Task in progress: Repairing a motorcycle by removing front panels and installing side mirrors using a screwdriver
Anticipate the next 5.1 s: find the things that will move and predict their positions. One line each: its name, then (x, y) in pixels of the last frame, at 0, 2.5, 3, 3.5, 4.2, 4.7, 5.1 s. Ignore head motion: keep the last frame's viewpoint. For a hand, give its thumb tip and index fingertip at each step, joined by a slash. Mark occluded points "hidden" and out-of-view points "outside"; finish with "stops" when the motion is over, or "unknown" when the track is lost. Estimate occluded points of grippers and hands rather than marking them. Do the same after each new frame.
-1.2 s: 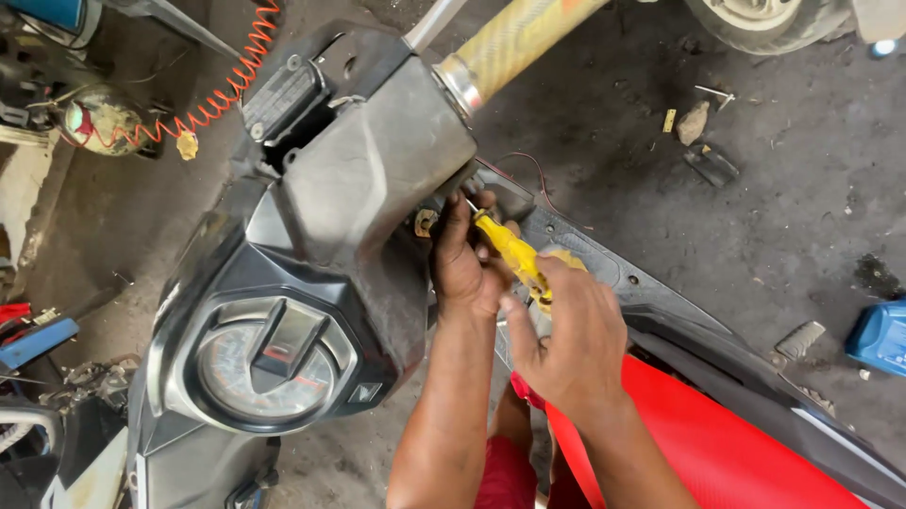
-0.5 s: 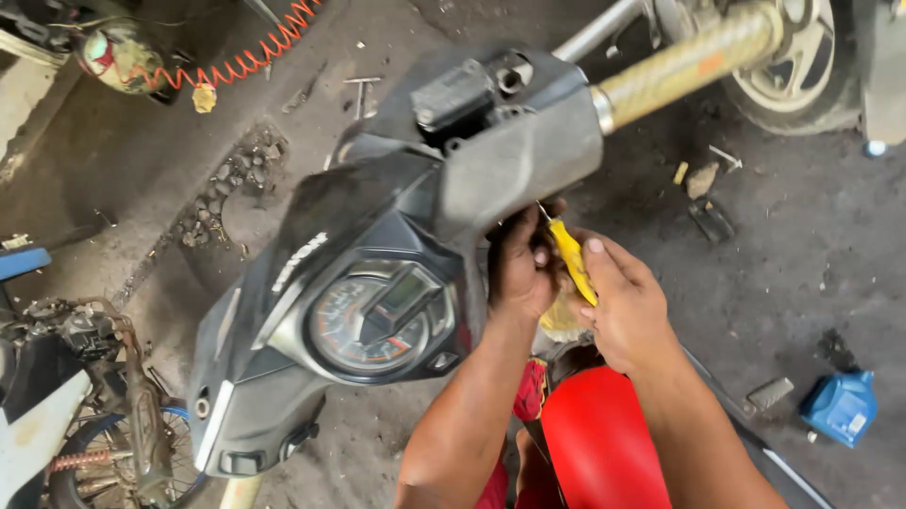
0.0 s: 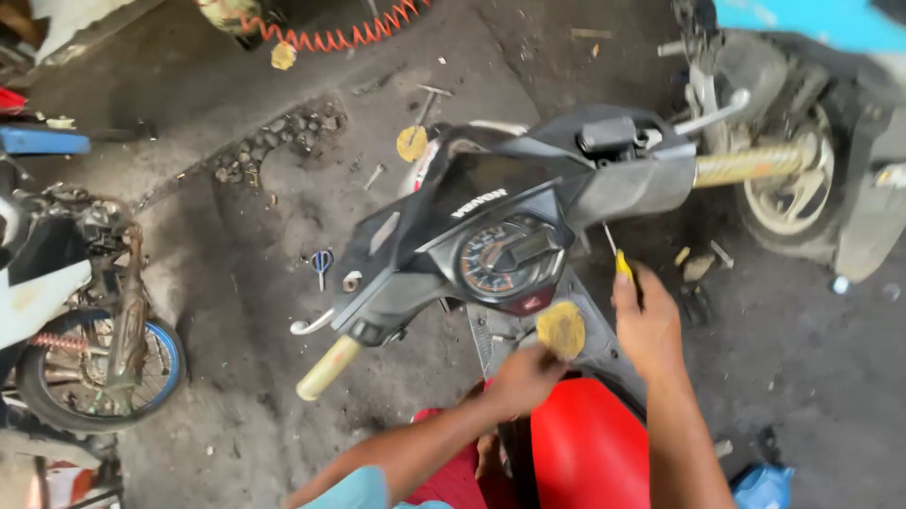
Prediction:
yellow-handled screwdriver: (621, 264) (341, 108) (285, 172) (259, 294) outside (513, 483) outside
left hand: (563, 357)/(556, 365) (268, 428)/(270, 439) (267, 352)/(268, 362) (258, 362)/(259, 366) (260, 401)/(250, 413) (293, 365)/(297, 364) (362, 354)/(359, 353)
right hand: (625, 281)/(625, 270) (319, 166)/(324, 125) (249, 190)/(275, 172) (244, 314)/(249, 276) outside (496, 485)/(515, 484) outside

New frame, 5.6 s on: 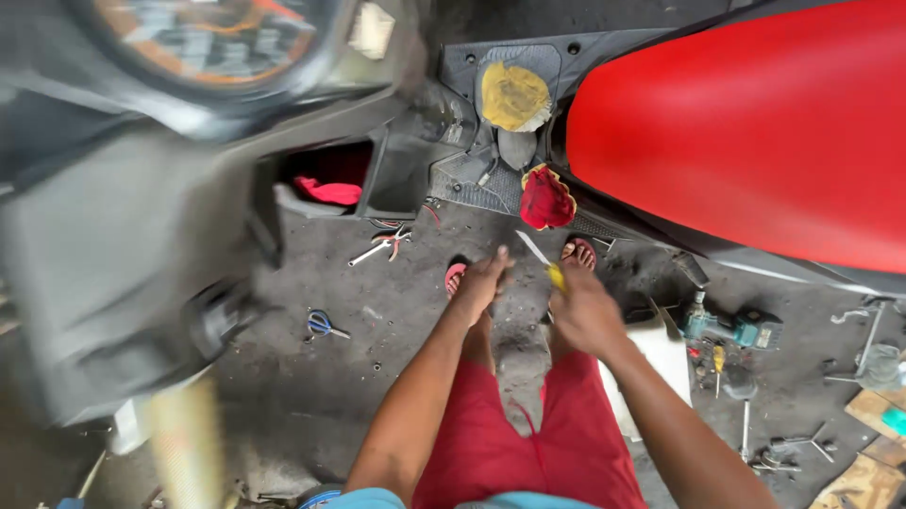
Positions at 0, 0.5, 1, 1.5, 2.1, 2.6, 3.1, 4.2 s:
yellow-handled screwdriver: (552, 271) (469, 161) (449, 167) stops
side mirror with black stem: (517, 147) (517, 147) (513, 150) (506, 153) (451, 354) outside outside outside
yellow and red cloth cover: (546, 198) (536, 192) (602, 254) (551, 226) hidden hidden (486, 239) (486, 239)
left hand: (506, 250)/(514, 264) (468, 168)/(463, 174) (524, 172)/(511, 176) (511, 203)/(504, 200) (498, 430)/(488, 416) outside outside outside
right hand: (552, 294)/(555, 266) (529, 205)/(536, 208) (597, 267)/(603, 269) (561, 227)/(571, 221) (507, 421)/(516, 406) outside outside outside

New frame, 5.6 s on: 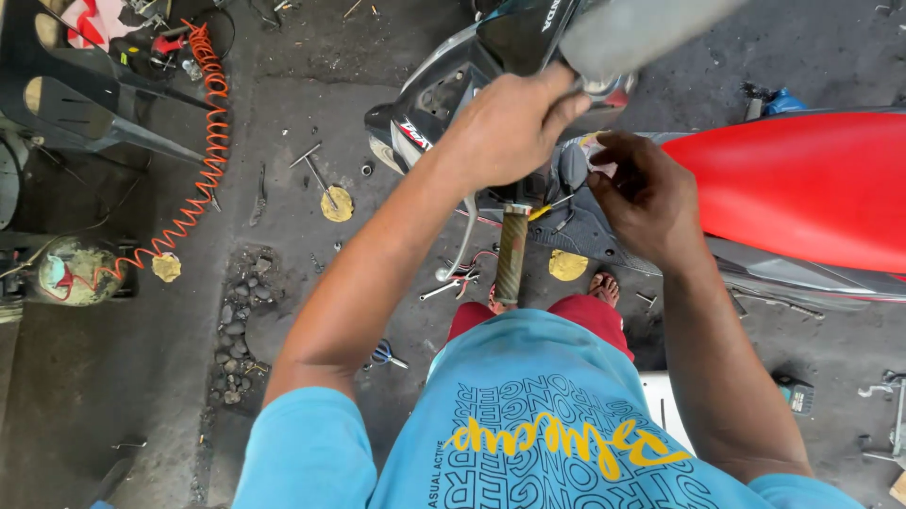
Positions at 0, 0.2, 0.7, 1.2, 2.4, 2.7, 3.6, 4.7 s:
side mirror with black stem: (644, 31) (671, 145) (651, 150) (462, 262) (538, 260) (318, 128) (397, 274) (605, 16)
left hand: (580, 104)/(564, 95) (534, 148)/(547, 124) (537, 141)/(547, 116) (482, 194)/(490, 157) (529, 180)/(529, 167) (430, 130)/(445, 112) (454, 182)/(470, 169) (561, 80)/(522, 92)
right hand: (595, 175)/(601, 141) (649, 185)/(658, 174) (683, 269)/(691, 249) (680, 256)/(687, 240) (686, 286)/(686, 269) (690, 291)/(695, 267) (744, 206)/(737, 193) (744, 171)/(735, 158)

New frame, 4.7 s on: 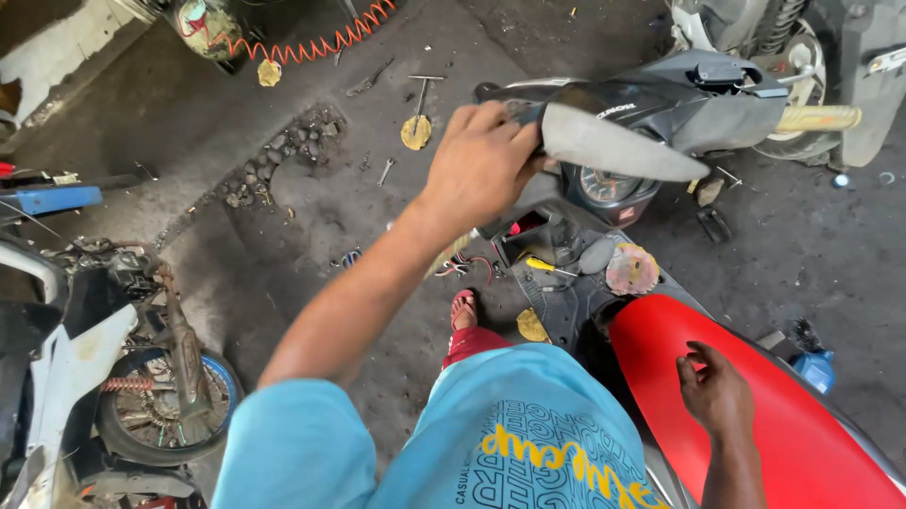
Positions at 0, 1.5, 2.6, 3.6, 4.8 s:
side mirror with black stem: (616, 144) (524, 282) (337, 177) (620, 174) (568, 272)
left hand: (554, 162)/(522, 148) (532, 231)/(522, 233) (435, 165)/(470, 176) (545, 189)/(535, 182) (469, 215)/(479, 195)
right hand: (683, 360)/(690, 347) (647, 349)/(654, 333) (594, 434)/(610, 426) (547, 494)/(561, 489) (473, 216)/(476, 196)

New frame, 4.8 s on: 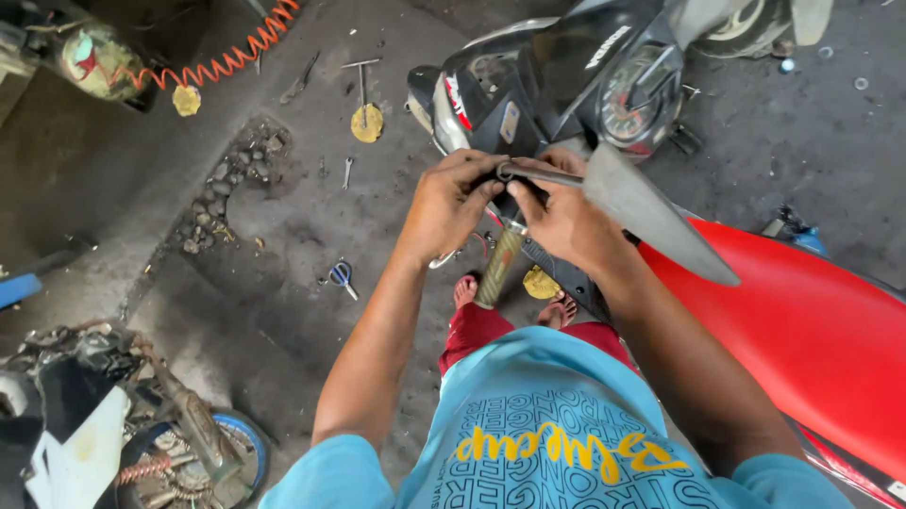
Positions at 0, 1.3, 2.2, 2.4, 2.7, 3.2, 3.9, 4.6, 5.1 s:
side mirror with black stem: (651, 212) (650, 249) (634, 271) (631, 269) (639, 270) (652, 291) (644, 288) (627, 292) (617, 294)
scooter handlebar with speedometer: (620, 78) (620, 78) (620, 74) (593, 48) (608, 75) stops
left hand: (502, 184)/(508, 158) (509, 183)/(510, 158) (511, 242)/(477, 170) (477, 219)/(466, 191) (498, 178)/(497, 163) (519, 189)/(515, 180) (526, 184)/(520, 172) (492, 190)/(497, 157) (524, 219)/(516, 159)
right hand: (511, 182)/(508, 160) (555, 202)/(570, 171) (499, 186)/(493, 172) (586, 110)/(569, 82) (547, 163)/(533, 157) (541, 190)/(546, 181) (540, 184)/(538, 168) (513, 196)/(523, 160) (543, 214)/(514, 181)

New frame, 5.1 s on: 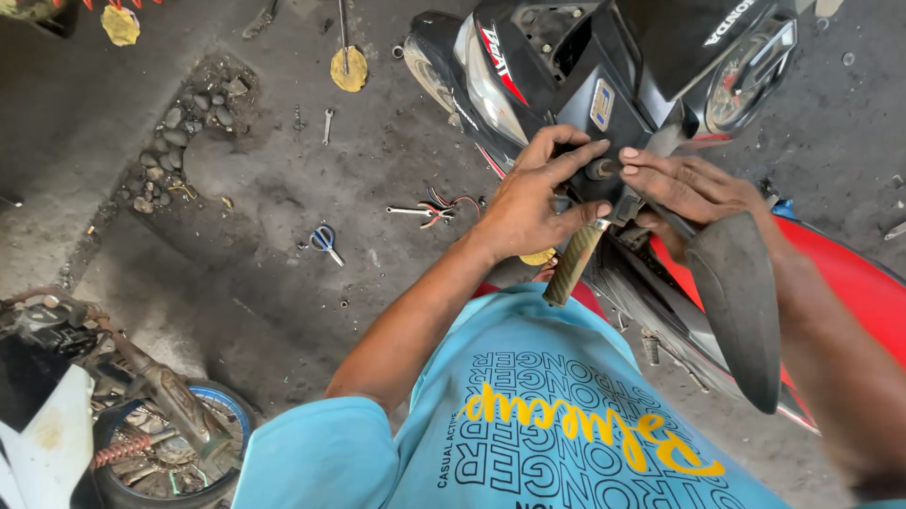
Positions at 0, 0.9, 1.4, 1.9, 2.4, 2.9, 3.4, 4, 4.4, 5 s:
side mirror with black stem: (738, 304) (614, 287) (770, 243) (616, 281) (589, 288) (582, 299) (566, 290) (544, 281) (508, 281) (529, 272)
scooter handlebar with speedometer: (725, 59) (721, 49) (724, 43) (731, 49) (731, 39) (732, 40) (732, 40) (732, 40) (734, 38) (712, 35)
left hand: (605, 209)/(606, 142) (619, 231)/(613, 141) (611, 224)/(610, 143) (612, 187)/(610, 127) (608, 183)/(590, 136) (669, 183)/(550, 134) (637, 163)/(642, 119) (633, 203)/(641, 85) (595, 226)/(566, 168) (565, 175)/(561, 157)
right hand: (643, 209)/(625, 174) (630, 216)/(604, 196) (662, 210)/(671, 196) (634, 189)/(602, 164) (610, 209)/(592, 166) (616, 190)/(593, 165) (575, 186)/(576, 196) (614, 172)/(627, 94) (565, 168)/(576, 129) (619, 178)/(611, 137)

